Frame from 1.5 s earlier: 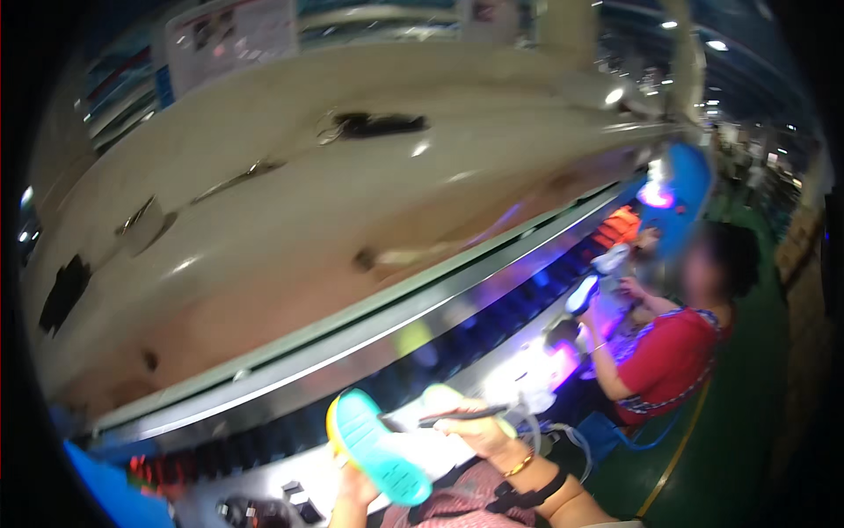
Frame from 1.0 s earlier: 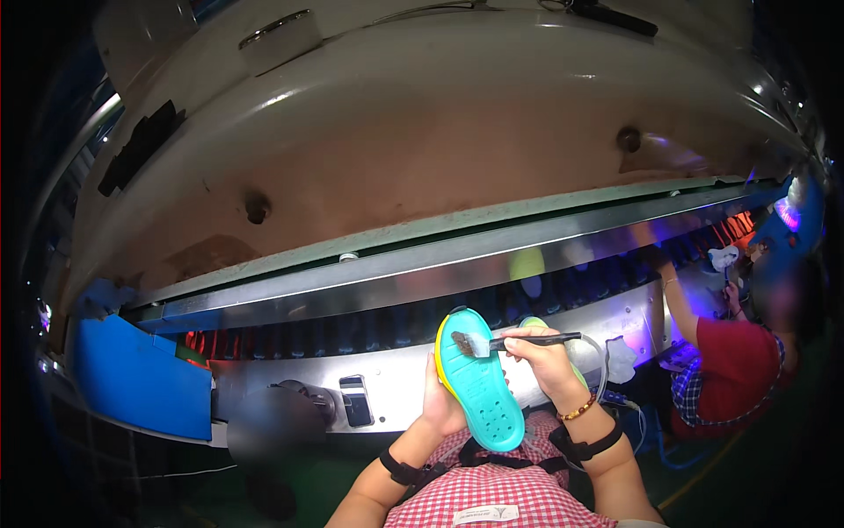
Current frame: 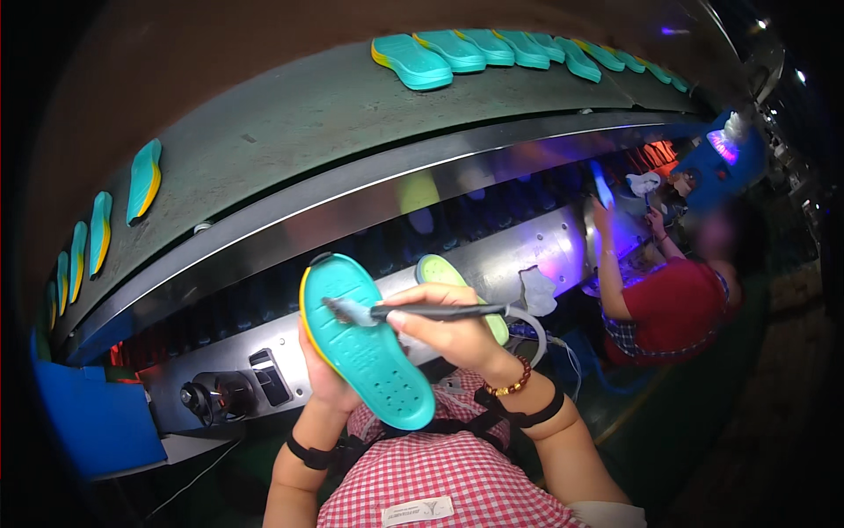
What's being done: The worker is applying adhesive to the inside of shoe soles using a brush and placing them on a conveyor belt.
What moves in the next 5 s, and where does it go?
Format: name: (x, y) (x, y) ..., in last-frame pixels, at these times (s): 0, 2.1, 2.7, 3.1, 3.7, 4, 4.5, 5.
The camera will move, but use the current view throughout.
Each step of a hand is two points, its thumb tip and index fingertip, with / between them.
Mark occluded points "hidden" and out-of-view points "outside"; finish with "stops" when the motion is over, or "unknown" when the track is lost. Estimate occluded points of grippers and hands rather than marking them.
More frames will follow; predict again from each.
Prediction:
black-handled glue brush: (415, 313) (441, 379) (450, 369) (411, 344) (383, 378) (405, 397) (393, 399) (401, 390)
turquoise and yellow shoe sole: (363, 343) (402, 324) (373, 348) (344, 344) (325, 346) (290, 329) (294, 293) (297, 278)
left hand: (294, 317)/(353, 291) (342, 335)/(384, 327) (312, 346)/(359, 345) (269, 318)/(340, 290) (254, 329)/(333, 286) (222, 333)/(292, 283) (256, 336)/(307, 290) (254, 336)/(294, 290)
right hand: (390, 340)/(378, 325) (436, 405)/(412, 396) (447, 385)/(426, 373) (403, 359)/(391, 340) (375, 396)/(360, 377) (402, 414)/(381, 400) (385, 411)/(367, 398) (390, 406)/(372, 396)

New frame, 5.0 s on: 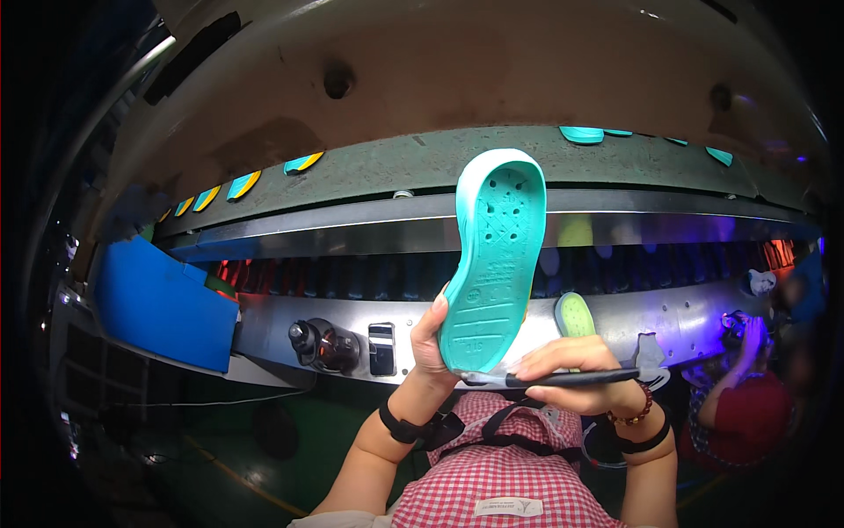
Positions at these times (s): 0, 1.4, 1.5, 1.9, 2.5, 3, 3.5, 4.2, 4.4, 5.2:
black-handled glue brush: (551, 379) (553, 365) (555, 365) (576, 327) (611, 336) (622, 361) (627, 340) (589, 355) (580, 345) (551, 406)
turquoise and yellow shoe sole: (494, 264) (541, 326) (541, 323) (530, 333) hidden hidden hidden (330, 156) stops
turquoise and yellow shoe sole: (582, 135) (582, 135) (582, 135) (582, 135) hidden hidden (510, 211) (541, 349) (538, 356) (492, 343)
left hand: (438, 297)/(483, 273) (497, 321)/(527, 323) (498, 319)/(529, 320) (504, 330)/(527, 328) (345, 183)/(382, 160) (546, 149)/(534, 143) (428, 251)/(433, 232) (477, 312)/(549, 318) (480, 316)/(551, 321) (441, 313)/(504, 312)
right hand: (535, 391)/(527, 377) (547, 370)/(539, 358) (549, 369)/(541, 359) (573, 327)/(572, 316) (623, 337)/(612, 334) (630, 355)/(619, 368) (633, 338)/(625, 349) (578, 362)/(572, 343) (570, 351)/(564, 337) (539, 420)/(531, 406)

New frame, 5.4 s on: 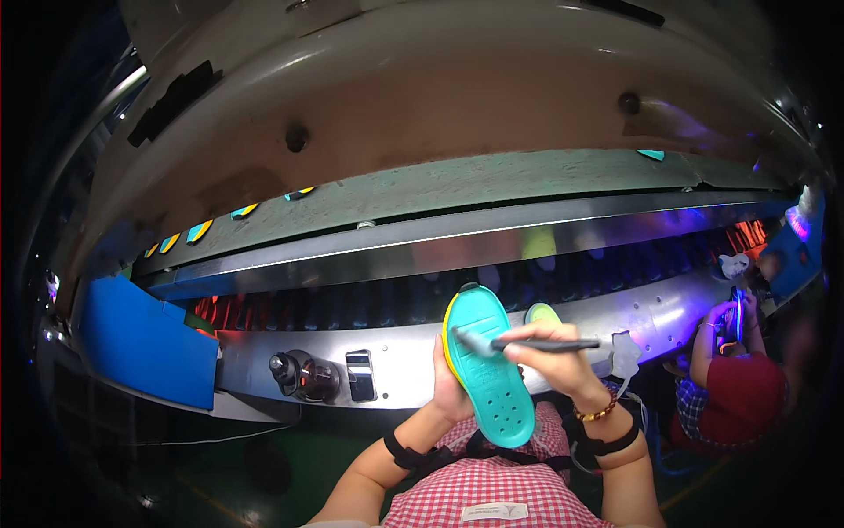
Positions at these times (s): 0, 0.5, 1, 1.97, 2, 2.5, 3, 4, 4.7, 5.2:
black-handled glue brush: (527, 345) (529, 376) (543, 387) (557, 410) (558, 404) (550, 403) (507, 388) (524, 351) (522, 374) (518, 397)
turquoise and yellow shoe sole: (487, 366) (434, 333) (420, 320) (504, 362) (503, 360) (477, 353) (454, 343) (430, 290) (456, 273) (510, 335)
left hand: (432, 336)/(497, 328) (371, 329)/(444, 301) (350, 314)/(429, 280) (468, 355)/(497, 353) (466, 352)/(495, 353) (425, 339)/(461, 342) (385, 320)/(461, 309) (375, 304)/(444, 279) (400, 296)/(454, 279) (472, 318)/(506, 318)
right hand: (512, 364)/(503, 349) (512, 404)/(502, 387) (525, 405)/(513, 388) (550, 424)/(532, 420) (549, 415)/(531, 410) (542, 408)/(530, 394) (499, 392)/(495, 378) (519, 371)/(509, 354) (508, 384)/(498, 366) (524, 400)/(506, 396)

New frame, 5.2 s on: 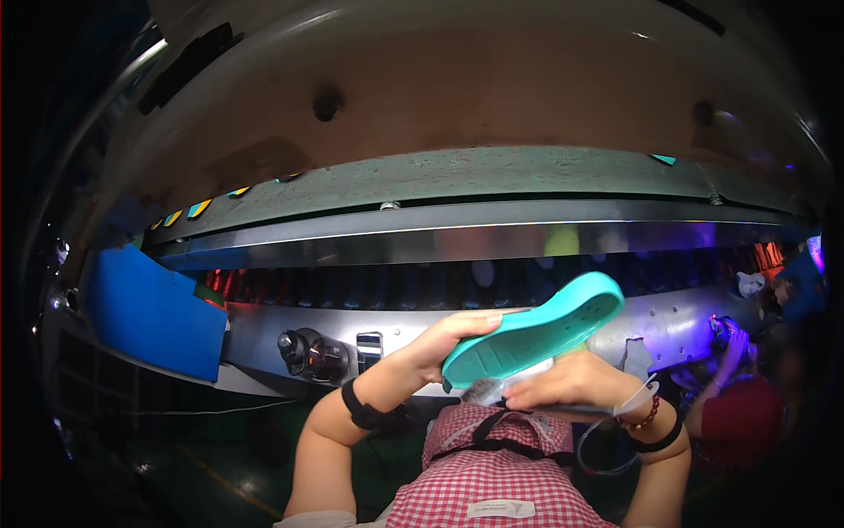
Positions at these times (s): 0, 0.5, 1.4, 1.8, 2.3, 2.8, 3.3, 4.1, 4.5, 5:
black-handled glue brush: (534, 400) (564, 382) (575, 332) (603, 349) (603, 355) (582, 329) (567, 319) (570, 342) (559, 325) (514, 348)
turquoise and yellow shoe sole: (531, 334) (515, 347) (516, 347) (397, 221) hidden hidden hidden hidden hidden hidden
turquoise and yellow shoe sole: hidden hidden hidden hidden hidden (469, 197) (454, 303) (510, 343) (511, 353) (497, 340)
left hand: (495, 315)/(528, 316) (494, 334)/(515, 337) (492, 342)/(517, 342) (356, 206)/(399, 190) (498, 155)/(490, 147) (481, 228)/(464, 224) (435, 307)/(485, 296) (472, 319)/(522, 319) (463, 323)/(527, 321) (450, 318)/(495, 306)
right hand: (539, 403)/(522, 398) (572, 388)/(554, 380) (572, 330)/(571, 319) (620, 356)/(602, 345) (608, 346)/(605, 341) (565, 294)/(563, 287) (549, 272)/(548, 263) (560, 354)/(560, 334) (549, 330)/(545, 317) (502, 347)/(503, 333)

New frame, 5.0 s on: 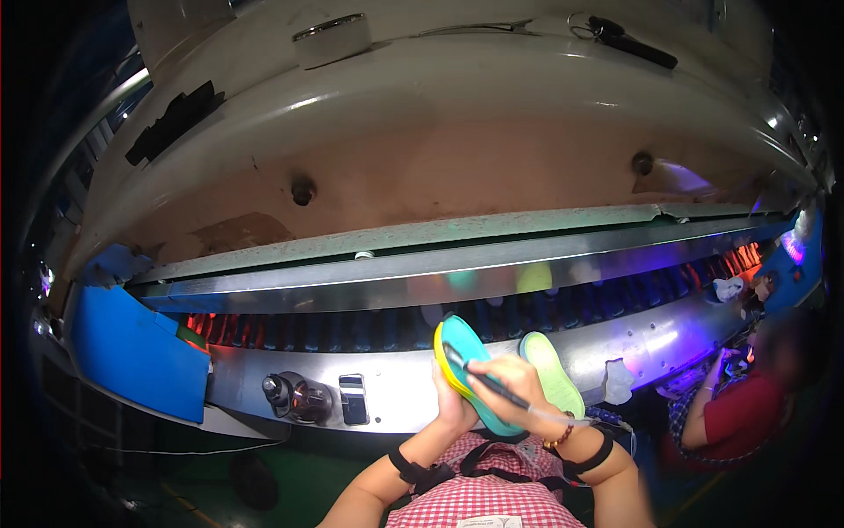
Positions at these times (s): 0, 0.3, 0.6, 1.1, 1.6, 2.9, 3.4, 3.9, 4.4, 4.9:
black-handled glue brush: (491, 383) (522, 396) (515, 409) (519, 426) (516, 388) (546, 432) (506, 444) (531, 409) (515, 398) (528, 394)
turquoise and yellow shoe sole: (475, 376) (463, 379) (463, 372) (416, 349) (452, 316) (475, 380) (445, 368) (439, 368) (461, 331) (467, 318)
left hand: (427, 359)/(471, 343) (414, 355)/(471, 349) (414, 345)/(478, 341) (353, 342)/(425, 315) (399, 351)/(455, 331) (424, 348)/(450, 359) (387, 344)/(454, 329) (376, 345)/(443, 323) (407, 359)/(464, 331) (411, 346)/(462, 328)
right hand: (478, 383)/(478, 370) (505, 405)/(499, 392) (492, 413)/(485, 398) (501, 433)/(492, 418) (509, 399)/(501, 385) (532, 448)/(522, 431) (495, 446)/(492, 434) (512, 416)/(509, 400) (515, 406)/(510, 389) (511, 408)/(507, 392)

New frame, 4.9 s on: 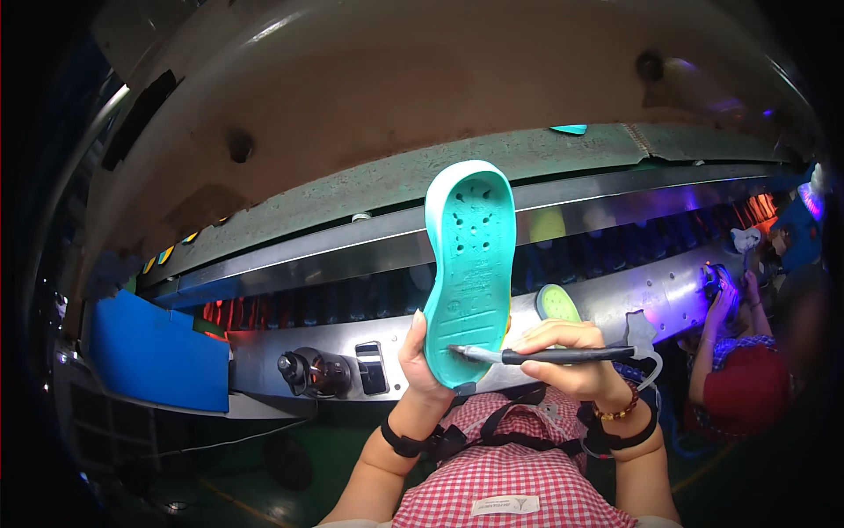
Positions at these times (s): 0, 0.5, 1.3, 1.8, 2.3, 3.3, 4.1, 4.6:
black-handled glue brush: (542, 355) (544, 387) (573, 372) (563, 341) (599, 342) (595, 352) (607, 368) (603, 374)
turquoise and yellow shoe sole: (471, 275) (522, 312) (502, 344) (507, 329) hidden hidden hidden hidden
left hand: (414, 310)/(467, 285) (455, 318)/(499, 316) (472, 336)/(497, 330) (481, 333)/(502, 319) (316, 212)/(360, 191) (385, 207)/(382, 204) (427, 137)/(408, 125) (501, 133)/(486, 123)
right hand: (525, 371)/(518, 354) (529, 400)/(518, 387) (563, 387)/(547, 373) (550, 346)/(545, 333) (605, 341)/(598, 333) (591, 345)/(583, 341) (609, 366)/(603, 362) (605, 372)/(599, 368)

